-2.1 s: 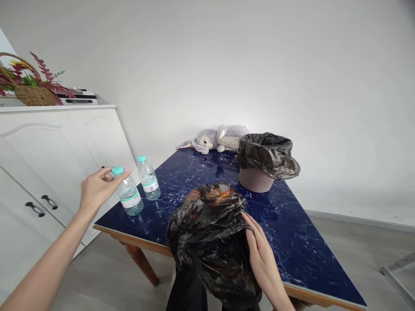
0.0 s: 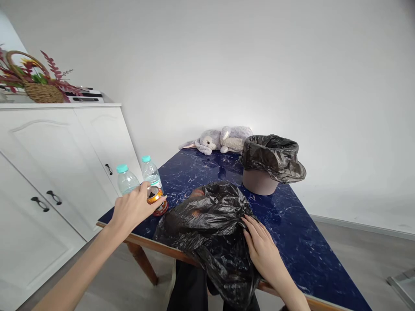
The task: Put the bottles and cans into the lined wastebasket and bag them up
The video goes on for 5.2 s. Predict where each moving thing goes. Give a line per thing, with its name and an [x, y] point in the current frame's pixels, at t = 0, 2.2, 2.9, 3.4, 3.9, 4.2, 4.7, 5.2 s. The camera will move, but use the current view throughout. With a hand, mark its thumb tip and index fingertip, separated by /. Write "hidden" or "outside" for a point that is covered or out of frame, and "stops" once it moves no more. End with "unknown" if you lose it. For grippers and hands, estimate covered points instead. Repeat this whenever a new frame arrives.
orange soda can: hidden [195, 189] [170, 189] [167, 191] stops
loose black plastic bag: [213, 235] [224, 249] [219, 240] [219, 243] [221, 235] [213, 243] [223, 243] [225, 236]
left hand: [163, 196]/[148, 189] [198, 208]/[198, 208] [197, 207]/[200, 202] [198, 208]/[200, 203] [183, 229]/[187, 232] [176, 247]/[163, 258] [195, 215]/[201, 212] [197, 214]/[209, 210]
right hand: [244, 233]/[240, 219] [198, 196]/[195, 183] [165, 186]/[169, 181] [161, 183]/[164, 178] [220, 184]/[213, 180] [228, 206]/[223, 205] [250, 218]/[246, 220] [260, 231]/[253, 223]

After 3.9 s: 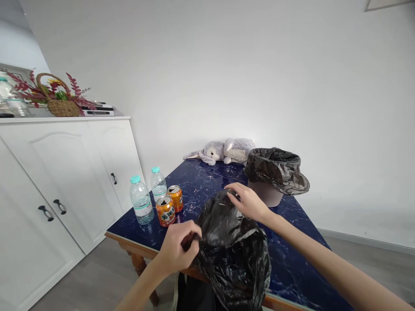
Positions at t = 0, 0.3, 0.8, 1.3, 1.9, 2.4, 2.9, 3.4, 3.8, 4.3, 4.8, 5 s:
loose black plastic bag: [232, 246] [224, 255] [234, 256] [235, 249] [246, 247] [247, 238] [248, 226] [243, 230] [247, 236] [258, 234] [271, 233] [271, 235]
left hand: [195, 239]/[200, 243] [188, 258]/[176, 269] [205, 226]/[211, 223] [207, 225]/[218, 222] [202, 294]/[219, 251] [202, 214]/[205, 203] [250, 235]/[254, 219] [214, 230]/[218, 217] [205, 219]/[210, 214] [211, 243]/[219, 236] [277, 261]/[276, 239] [269, 259]/[269, 239]
right hand: [228, 195]/[221, 191] [237, 218]/[231, 216] [259, 230]/[255, 232] [269, 244]/[262, 235] [287, 293]/[272, 250] [288, 244]/[283, 250] [252, 242]/[247, 220] [266, 238]/[263, 222] [189, 281]/[194, 244] [270, 230]/[257, 224] [288, 238]/[295, 214] [273, 245]/[269, 233]

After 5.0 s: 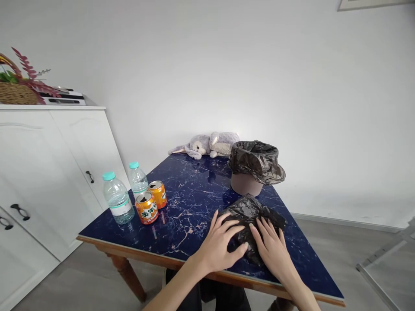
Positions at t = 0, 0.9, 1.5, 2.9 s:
loose black plastic bag: [250, 223] [247, 234] [244, 227] [269, 217]
left hand: [247, 246]/[248, 228] [239, 255]/[247, 233] [233, 243]/[241, 225] [198, 232]/[203, 224]
right hand: [252, 232]/[249, 222] [258, 229]/[261, 220] [241, 241]/[241, 223] [250, 254]/[244, 234]

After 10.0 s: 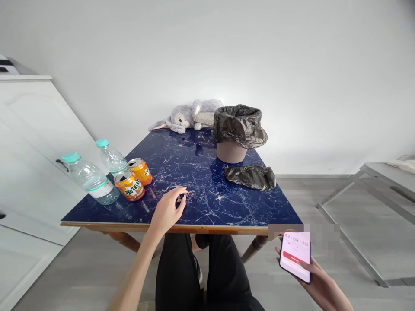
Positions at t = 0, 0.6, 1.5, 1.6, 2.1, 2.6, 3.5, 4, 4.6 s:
black smartphone: [296, 254] [294, 254] [294, 253] [295, 253] [294, 252] [295, 252] [302, 254] [302, 252] [308, 262]
right hand: [302, 257]/[290, 242] [300, 257]/[287, 241] [299, 259]/[288, 240] [298, 259]/[289, 241] [298, 259]/[288, 240] [298, 260]/[289, 239] [308, 247]/[294, 238] [304, 251]/[296, 237] [308, 263]/[300, 246]

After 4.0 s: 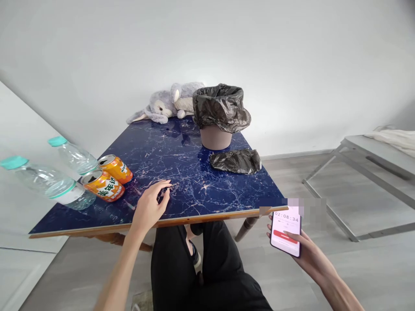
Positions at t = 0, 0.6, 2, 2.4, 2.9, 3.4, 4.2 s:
black smartphone: [286, 229] [291, 238] [265, 249] [266, 249] [266, 252] stops
right hand: [287, 229]/[281, 216] [290, 240]/[284, 224] [276, 233]/[254, 231] [273, 235]/[255, 232] [268, 248]/[255, 241] stops

